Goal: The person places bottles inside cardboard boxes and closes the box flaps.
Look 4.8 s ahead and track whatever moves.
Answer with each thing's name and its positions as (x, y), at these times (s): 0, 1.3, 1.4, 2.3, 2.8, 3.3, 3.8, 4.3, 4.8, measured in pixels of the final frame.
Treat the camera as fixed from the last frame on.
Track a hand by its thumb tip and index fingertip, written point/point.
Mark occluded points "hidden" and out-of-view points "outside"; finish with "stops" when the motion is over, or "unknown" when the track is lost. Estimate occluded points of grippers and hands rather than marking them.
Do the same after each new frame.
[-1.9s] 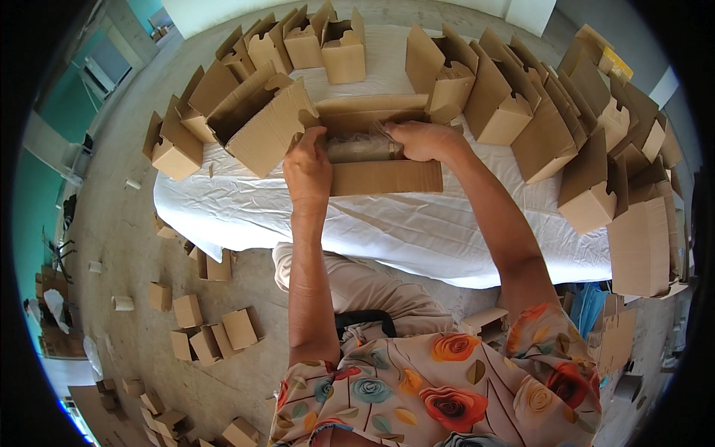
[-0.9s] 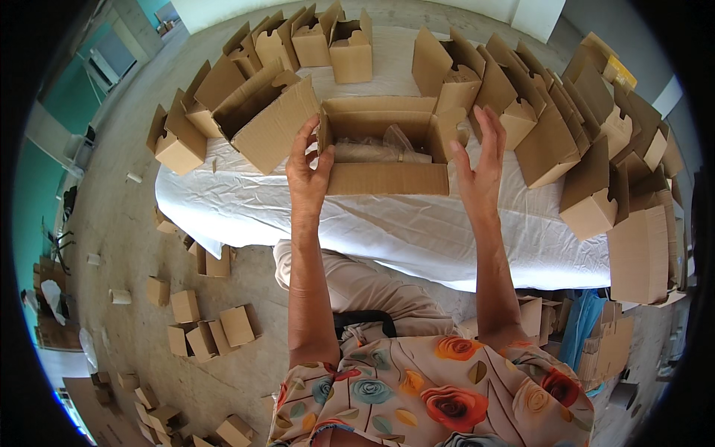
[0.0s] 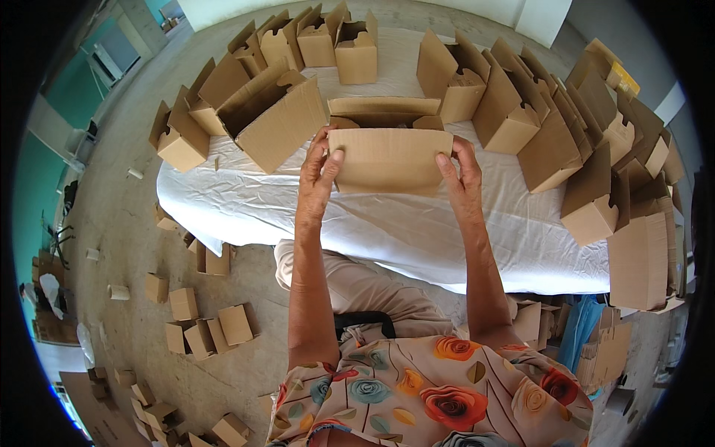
brown cardboard box: (389, 149) (442, 165) (454, 167) (532, 176) stops
brown cardboard box: (273, 117) (273, 117) (273, 117) (352, 134) (372, 141) (424, 128) (413, 133) (410, 121) (405, 120)
left hand: (335, 151)/(339, 135) (317, 149)/(306, 127) (307, 148)/(299, 126) (316, 157)/(318, 147) (328, 153)/(330, 152) (372, 147)/(377, 115) (359, 159)/(366, 142) (359, 62)/(351, 32) (328, 96)/(329, 79)
right hand: (438, 158)/(440, 141) (471, 201)/(486, 161) (481, 204)/(498, 164) (476, 167)/(487, 136) (390, 153)/(395, 137) (458, 148)/(445, 134) (444, 172)/(460, 115) (435, 192)/(441, 116) (433, 197)/(436, 131)

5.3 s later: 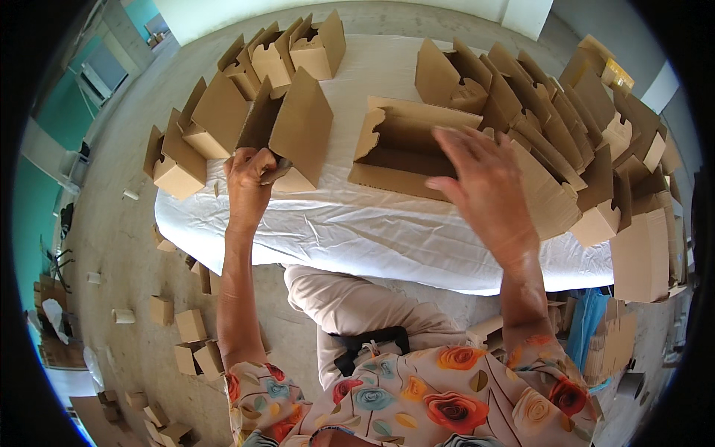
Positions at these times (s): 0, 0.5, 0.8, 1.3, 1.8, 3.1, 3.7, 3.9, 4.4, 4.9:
brown cardboard box: (411, 153) (411, 153) (411, 153) (411, 153) (411, 153) (417, 144) (412, 149) (411, 157) (424, 182) (423, 180)
brown cardboard box: (287, 132) (292, 156) (309, 144) (302, 159) (291, 161) stops
white bottle in clear plastic bag: hidden (284, 178) (318, 143) (281, 137) (421, 100) (524, 108) (431, 106) (418, 116) (389, 190) (389, 188)
left hand: (277, 169)/(272, 167) (268, 194)/(264, 194) (273, 201)/(277, 193) (249, 194)/(253, 185) (245, 207)/(229, 167) (397, 132)/(397, 132) (376, 151)/(370, 106) (354, 162)/(343, 125) (357, 185)/(350, 153) (358, 184)/(348, 152)
right hand: (429, 184)/(433, 136) (295, 151)/(291, 149) (294, 184)/(290, 176) (294, 153)/(277, 133) (444, 93)/(445, 66) (491, 106)/(493, 73) (424, 133)/(434, 98) (420, 148)/(423, 109) (401, 183)/(399, 178) (408, 184)/(399, 176)

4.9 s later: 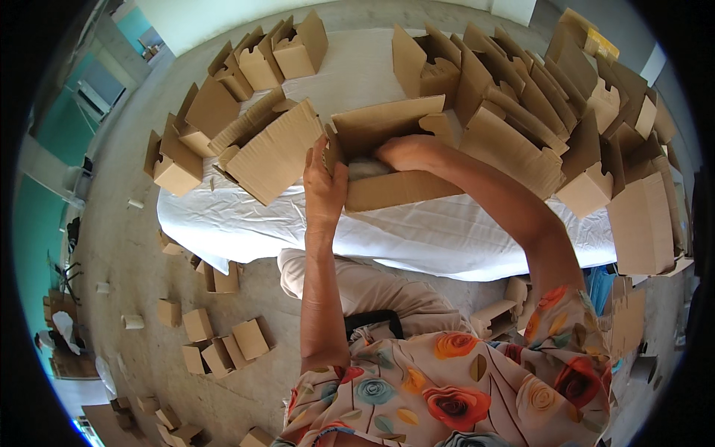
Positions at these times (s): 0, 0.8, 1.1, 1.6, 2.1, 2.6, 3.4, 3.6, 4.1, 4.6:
brown cardboard box: (395, 155) (395, 152) (397, 152) (397, 153) (396, 155) (398, 163) (411, 108) stops
brown cardboard box: (266, 145) (266, 145) (266, 145) (266, 145) (266, 145) (266, 145) (266, 148) (294, 157) (329, 157) (334, 162)
white bottle in clear plastic bag: (369, 169) (387, 167) (387, 167) hidden hidden hidden hidden hidden hidden hidden
left hand: (335, 165)/(325, 137) (341, 161)/(320, 149) (347, 163)/(326, 150) (323, 169)/(349, 154) (354, 170)/(351, 165) (348, 166)/(326, 145) (262, 176)/(253, 163) (283, 187)/(278, 179) (318, 195)/(312, 184) (329, 205)/(305, 174)
right hand: (388, 164)/(379, 158) (460, 168)/(453, 149) (451, 182)/(450, 156) (453, 165)/(449, 152) (442, 153)/(457, 108) (433, 183)/(434, 141) (429, 137)/(443, 104) (406, 139)/(413, 109) (344, 187)/(354, 177) (368, 188)/(381, 143)

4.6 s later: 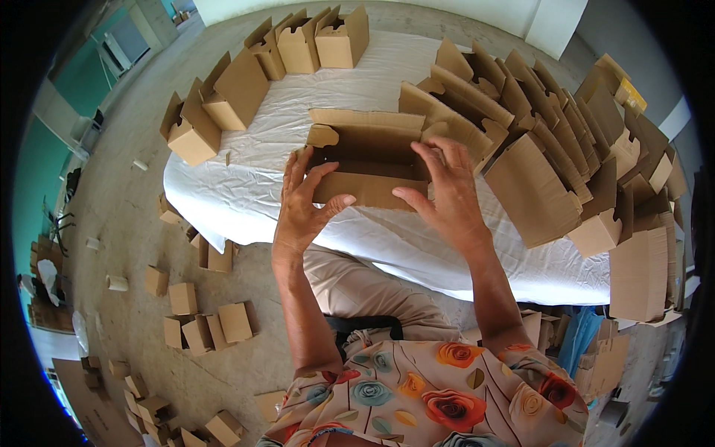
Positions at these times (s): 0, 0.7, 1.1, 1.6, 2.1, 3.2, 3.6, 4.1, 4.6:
brown cardboard box: (369, 160) (361, 173) (362, 180) (351, 177) (351, 177) (351, 177) (351, 177) (351, 177) (384, 173)
brown cardboard box: (234, 89) (234, 89) (249, 88) (267, 124) (250, 133) (256, 137) stops
white bottle in clear plastic bag: hidden hidden hidden hidden hidden (271, 151) (276, 79) (381, 130) (369, 151)
left hand: (356, 203)/(334, 166) (236, 94)/(209, 82) (238, 101)/(236, 102) (278, 170)/(274, 140) (281, 178)/(276, 139) (291, 168)/(296, 165) (277, 156)/(280, 155) (336, 166)/(340, 151) (349, 154)/(349, 153)
right hand: (398, 193)/(419, 151) (398, 206)/(441, 155) (400, 193)/(432, 134) (360, 123)/(355, 90) (261, 130)/(259, 130) (260, 136)/(264, 145) (261, 84)/(259, 79) (403, 163)/(390, 117) (406, 172)/(385, 140)

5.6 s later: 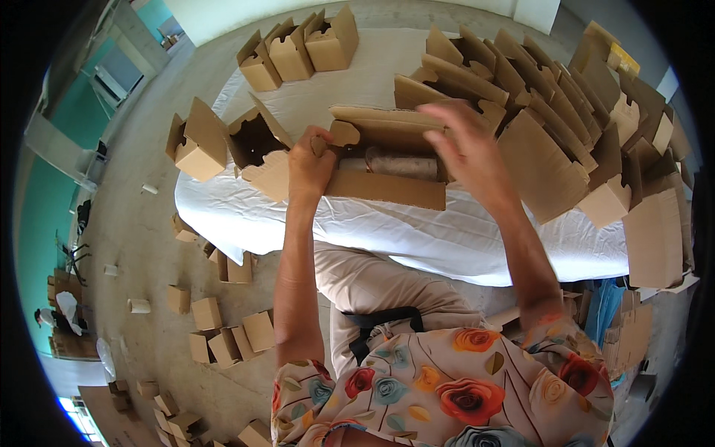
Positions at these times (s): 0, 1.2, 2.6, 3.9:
brown cardboard box: (387, 159) (387, 151) (385, 68) (376, 56)
brown cardboard box: (261, 148) (261, 148) (301, 142) (322, 144)
left hand: (328, 149)/(326, 137) (344, 161)/(332, 157) (303, 166)/(305, 156) (326, 175)/(292, 143)
right hand: (435, 141)/(427, 116) (431, 153)/(449, 116) (390, 75)/(398, 55) (340, 125)/(330, 89)

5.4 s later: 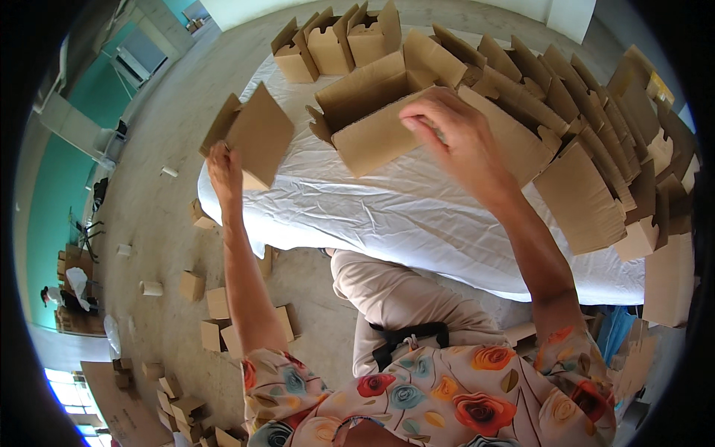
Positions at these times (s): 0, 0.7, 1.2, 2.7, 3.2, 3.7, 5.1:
brown cardboard box: (374, 112) (374, 112) (374, 112) (370, 165) (385, 176) (401, 170) (394, 180)
brown cardboard box: (249, 137) (282, 159) (279, 171) (270, 168) stops
white bottle in clear plastic bag: hidden hidden (251, 166) (413, 99) (396, 122) (370, 194) (393, 201)
left hand: (235, 147)/(228, 151) (286, 215)/(292, 209) (265, 210)/(267, 206) (359, 197)/(362, 161) (368, 220)/(363, 208) (373, 234)/(345, 207) (335, 215)/(333, 195)
right hand: (413, 121)/(414, 118) (287, 193)/(284, 191) (279, 174)/(267, 164) (402, 122)/(405, 87) (407, 156)/(397, 118) (396, 199)/(379, 186) (408, 172)/(397, 146)

